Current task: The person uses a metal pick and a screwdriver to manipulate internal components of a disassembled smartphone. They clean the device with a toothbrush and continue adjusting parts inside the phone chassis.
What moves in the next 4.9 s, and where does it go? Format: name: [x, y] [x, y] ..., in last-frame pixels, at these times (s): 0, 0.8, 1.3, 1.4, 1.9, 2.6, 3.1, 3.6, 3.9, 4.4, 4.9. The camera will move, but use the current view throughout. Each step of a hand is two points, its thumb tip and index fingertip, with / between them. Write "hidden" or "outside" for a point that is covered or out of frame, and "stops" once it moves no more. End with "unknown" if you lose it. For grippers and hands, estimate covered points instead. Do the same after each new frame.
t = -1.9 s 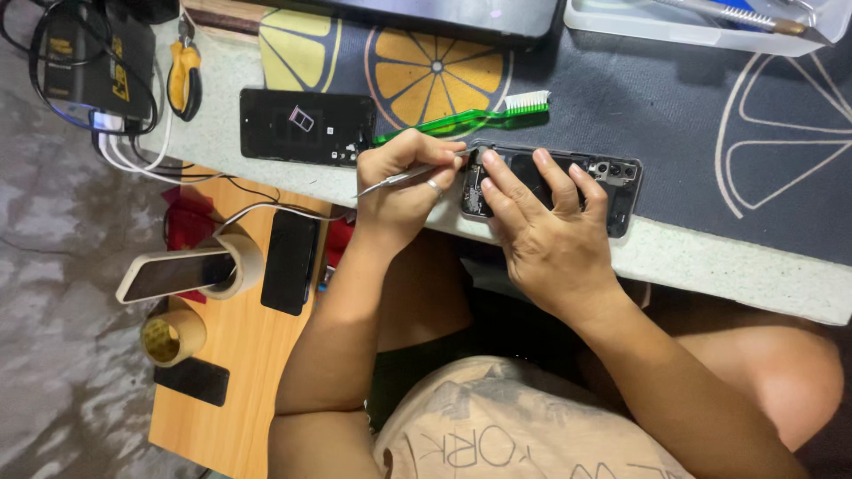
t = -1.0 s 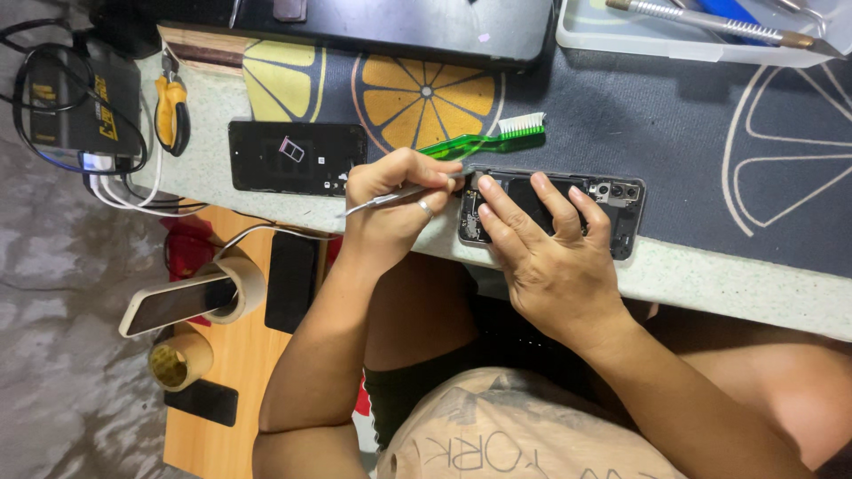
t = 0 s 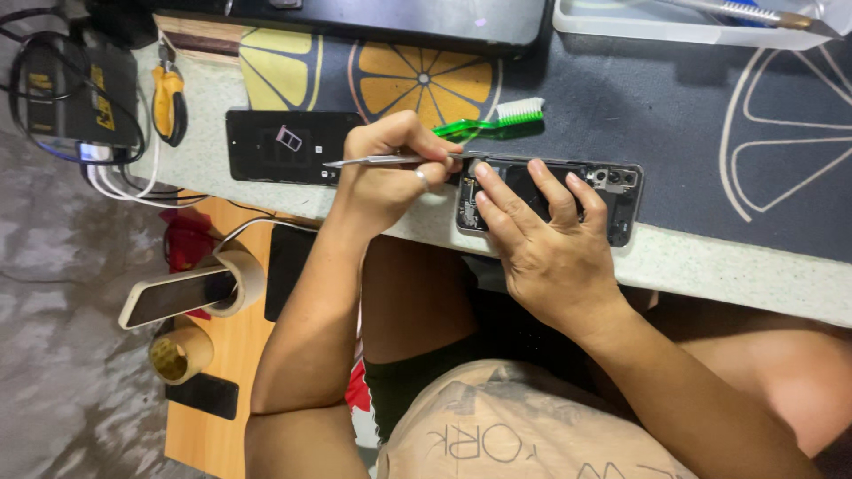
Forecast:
metal pick tool: [395, 160] [396, 151] [395, 150] [395, 147] [401, 149] [397, 146] [398, 148] [399, 146] stops
left hand: [446, 167]/[440, 156] [444, 165]/[437, 155] [444, 163]/[436, 155] [442, 164]/[433, 155] [449, 164]/[445, 157] [445, 160]/[439, 154] [447, 156]/[441, 151] [446, 159]/[440, 155] [451, 163]/[444, 157] [460, 160]/[459, 153] [452, 159]/[444, 153]

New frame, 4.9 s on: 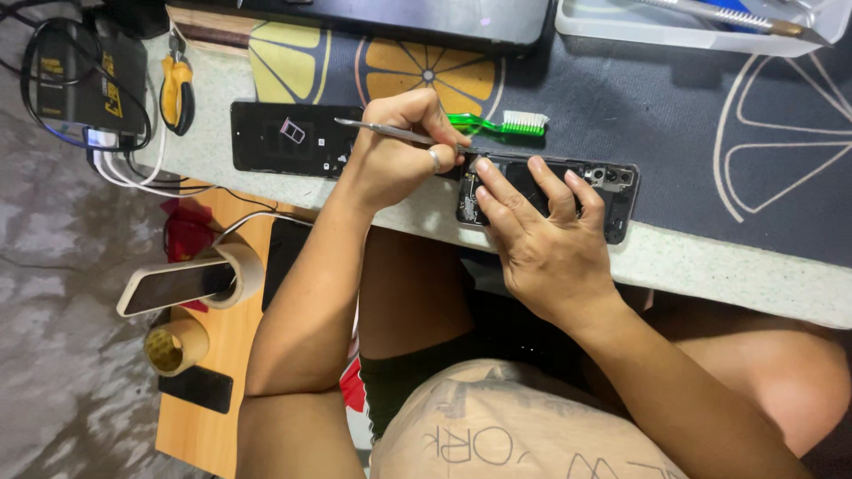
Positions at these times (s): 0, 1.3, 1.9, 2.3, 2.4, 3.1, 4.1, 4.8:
metal pick tool: [403, 134] [418, 134] [428, 138] [427, 135] [425, 135] [425, 138] [430, 134] [388, 209]
left hand: [450, 151]/[442, 145] [462, 149]/[452, 145] [473, 155]/[461, 148] [478, 155]/[464, 148] [475, 151]/[463, 142] [474, 153]/[462, 146] [479, 154]/[462, 146] [429, 195]/[425, 176]

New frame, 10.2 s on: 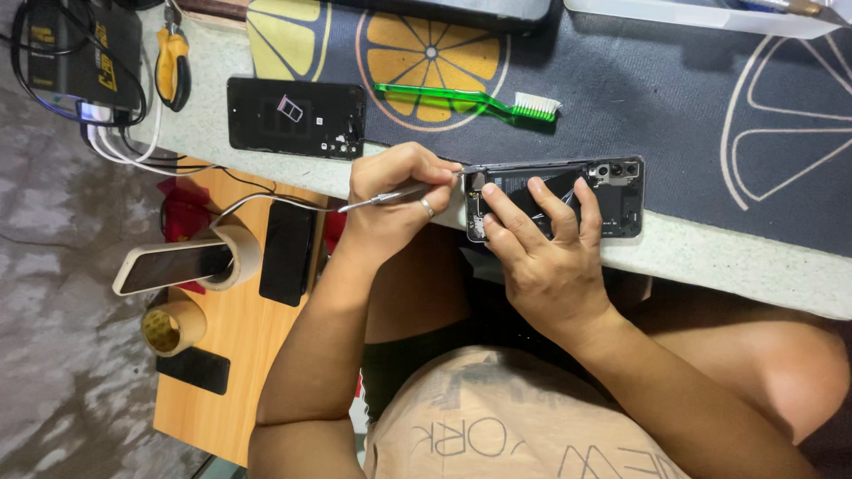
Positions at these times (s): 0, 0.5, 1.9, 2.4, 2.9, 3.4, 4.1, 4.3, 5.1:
metal pick tool: [401, 192] [404, 176] [410, 175] [409, 168] [410, 174] [416, 170] [428, 164] [440, 166] [428, 171]
left hand: [452, 189]/[441, 179] [454, 176]/[441, 170] [458, 178]/[450, 169] [455, 178]/[445, 169] [460, 176]/[452, 168] [467, 171]/[457, 162] [476, 173]/[465, 162] [483, 177]/[470, 164] [476, 177]/[460, 166]

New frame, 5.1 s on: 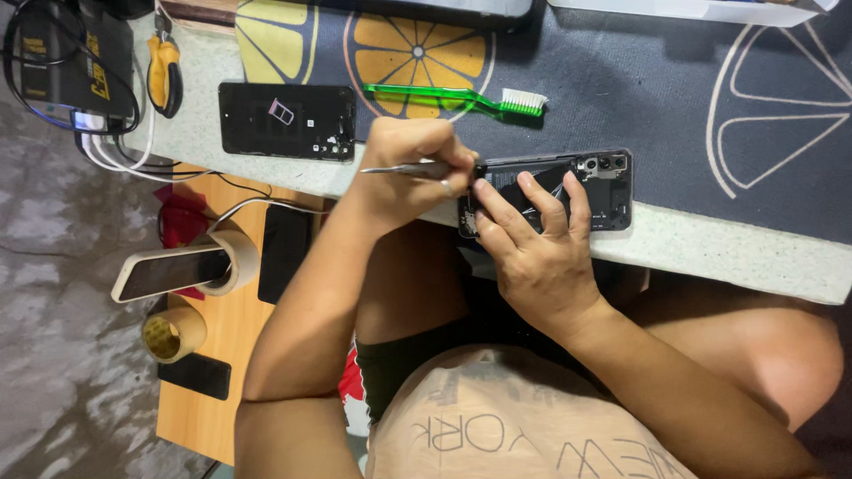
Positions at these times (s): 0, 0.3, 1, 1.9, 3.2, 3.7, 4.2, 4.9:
metal pick tool: [419, 169] [416, 172] [416, 166] [386, 166] [443, 223] [428, 204] [463, 192] [447, 209]
disassembled smartphone chassis: [545, 194] [544, 195] [543, 195] [542, 195] [547, 189] [540, 193] [554, 176] [557, 179]
left hand: [466, 174]/[451, 164] [468, 172]/[455, 163] [468, 173]/[457, 165] [435, 147]/[421, 139] [478, 191]/[459, 191] [485, 220]/[456, 181] [504, 227]/[489, 177] [486, 187]/[493, 173]
right hand: [496, 232]/[483, 219] [495, 234]/[482, 218] [495, 236]/[482, 218] [485, 236]/[479, 217] [473, 275]/[482, 251] [511, 241]/[517, 179] [518, 236]/[530, 189] [497, 233]/[522, 176]

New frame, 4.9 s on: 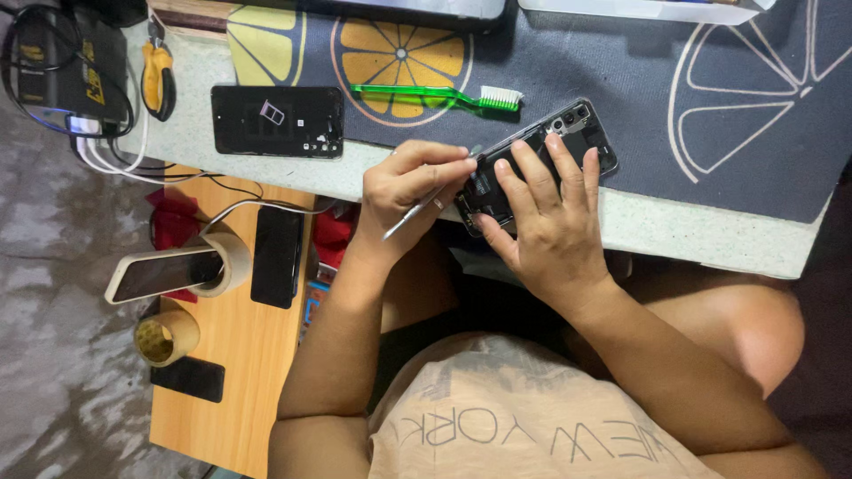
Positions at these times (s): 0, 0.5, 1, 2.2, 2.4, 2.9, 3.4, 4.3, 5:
metal pick tool: [429, 197] [415, 187] [418, 186] [430, 186] [419, 187] [423, 186] [427, 186] [415, 193] [415, 186]
left hand: [466, 176]/[471, 161] [460, 176]/[456, 164] [461, 181]/[454, 167] [463, 183]/[459, 170] [459, 181]/[450, 172] [464, 182]/[455, 173] [467, 179]/[456, 170] [454, 186]/[450, 179] [457, 181]/[445, 170]

